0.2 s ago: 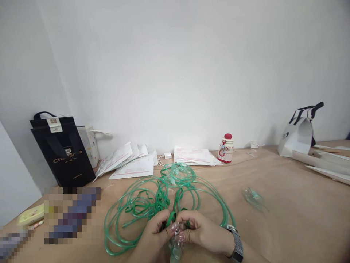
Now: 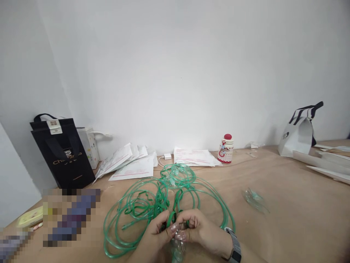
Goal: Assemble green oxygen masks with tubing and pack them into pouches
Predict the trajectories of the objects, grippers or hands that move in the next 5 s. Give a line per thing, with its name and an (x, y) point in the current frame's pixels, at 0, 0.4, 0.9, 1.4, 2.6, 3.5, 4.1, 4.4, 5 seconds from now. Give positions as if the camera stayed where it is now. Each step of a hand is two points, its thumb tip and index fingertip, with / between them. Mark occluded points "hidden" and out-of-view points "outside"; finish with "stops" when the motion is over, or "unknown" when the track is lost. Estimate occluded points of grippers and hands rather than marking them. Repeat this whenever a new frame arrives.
clear oxygen mask with green strap: (177, 241) (181, 246) (176, 243) (166, 213) (177, 226) (177, 234) (177, 231) (179, 230) (180, 230)
left hand: (179, 224)/(169, 231) (178, 229)/(175, 236) (174, 221)/(168, 233) (162, 205)/(161, 207) (167, 209)/(170, 213) (176, 223)/(169, 229) (175, 219)/(170, 226) (174, 217)/(172, 225) (175, 217)/(175, 224)
right hand: (176, 240)/(177, 235) (178, 246)/(178, 242) (176, 238)/(182, 228) (184, 196)/(181, 191) (181, 204)/(186, 218) (177, 220)/(184, 227) (178, 216)/(183, 225) (180, 211)/(184, 222) (180, 215)/(185, 224)

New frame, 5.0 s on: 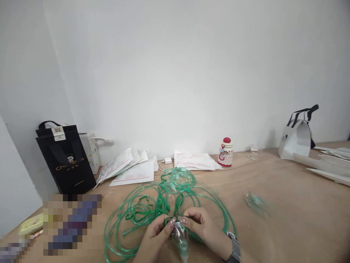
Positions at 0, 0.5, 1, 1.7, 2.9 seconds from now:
clear oxygen mask with green strap: (180, 235) (178, 234) (177, 235) (175, 240) (175, 237)
left hand: (175, 221)/(176, 229) (172, 221)/(168, 232) (173, 219)/(167, 229) (175, 222)/(171, 231) (168, 212)/(171, 223)
right hand: (180, 219)/(185, 228) (177, 220)/(182, 228) (177, 221)/(182, 230) (174, 229)/(178, 231) (175, 220)/(176, 225)

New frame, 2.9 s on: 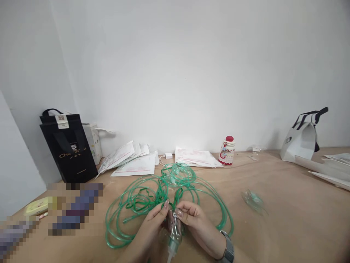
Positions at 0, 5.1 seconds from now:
clear oxygen mask with green strap: (174, 227) (152, 181)
coil of green oxygen tubing: (206, 210) (271, 164)
left hand: (169, 203)/(171, 214) (148, 164)/(147, 168)
right hand: (176, 211)/(176, 216) (267, 135)/(257, 143)

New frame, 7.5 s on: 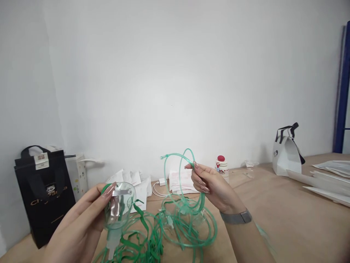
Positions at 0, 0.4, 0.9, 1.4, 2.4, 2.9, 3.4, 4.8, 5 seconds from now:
clear oxygen mask with green strap: (120, 207) (123, 201) (124, 206) (132, 211) (139, 204) (137, 205) (138, 204) (109, 191) (109, 191)
coil of green oxygen tubing: (186, 184) (173, 192) (179, 199) (169, 202) (178, 202) (171, 205) (169, 207) (153, 231) (153, 231)
left hand: (115, 191)/(117, 180) (119, 184)/(124, 174) (120, 189)/(124, 179) (130, 188)/(129, 199) (126, 181)/(135, 181) (148, 195)/(146, 199) (146, 195)/(146, 196) (106, 181)/(109, 186) (104, 183)/(107, 185)
right hand: (193, 164)/(185, 167) (186, 169)/(182, 175) (182, 174)/(179, 173) (181, 173)/(176, 177) (185, 169)/(180, 170) (178, 174)/(175, 177) (178, 172)/(173, 178) (148, 203)/(146, 217) (148, 204)/(145, 219)

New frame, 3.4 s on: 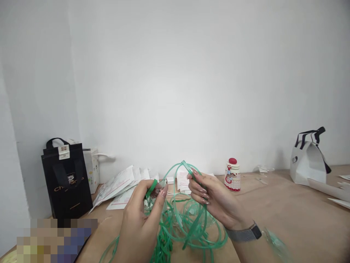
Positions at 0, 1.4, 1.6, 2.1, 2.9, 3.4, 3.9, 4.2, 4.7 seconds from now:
clear oxygen mask with green strap: (155, 199) (129, 184) (130, 184) (140, 180) (138, 185) (137, 186) (137, 192) (141, 193) (144, 193)
coil of green oxygen tubing: (185, 205) (172, 226) (172, 226) (176, 219) (180, 225) (181, 227) (176, 225) stops
left hand: (163, 190)/(163, 192) (126, 174)/(129, 179) (125, 176)/(127, 178) (150, 184)/(144, 182) (150, 180)/(144, 180) (150, 183)/(147, 182) (156, 188)/(153, 187) (157, 186)/(156, 186) (160, 186)/(157, 186)
right hand: (194, 171)/(189, 177) (166, 199)/(163, 212) (167, 199)/(162, 213) (176, 190)/(171, 206) (175, 193)/(172, 212) (178, 192)/(175, 214) (175, 190)/(173, 209) (176, 189)/(175, 208) (176, 186)/(177, 204)

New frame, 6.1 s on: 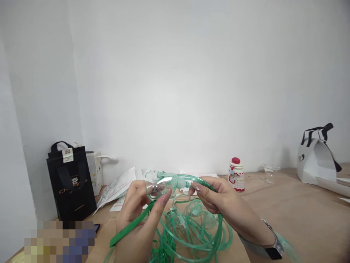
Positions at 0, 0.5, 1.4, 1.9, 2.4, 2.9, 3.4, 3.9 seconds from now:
clear oxygen mask with green strap: (159, 186) (166, 176) (161, 193) (181, 186) (180, 260) (190, 255) (194, 254) outside
coil of green oxygen tubing: (189, 218) (202, 212) (187, 231) (205, 218) (189, 252) (193, 249) (194, 261) (198, 258)
right hand: (193, 181)/(190, 195) (196, 176)/(195, 188) (204, 180)/(206, 194) (232, 180)/(237, 192) (210, 220)/(211, 225) (207, 216)/(198, 195) (201, 226)/(207, 251) (186, 208)/(184, 217)

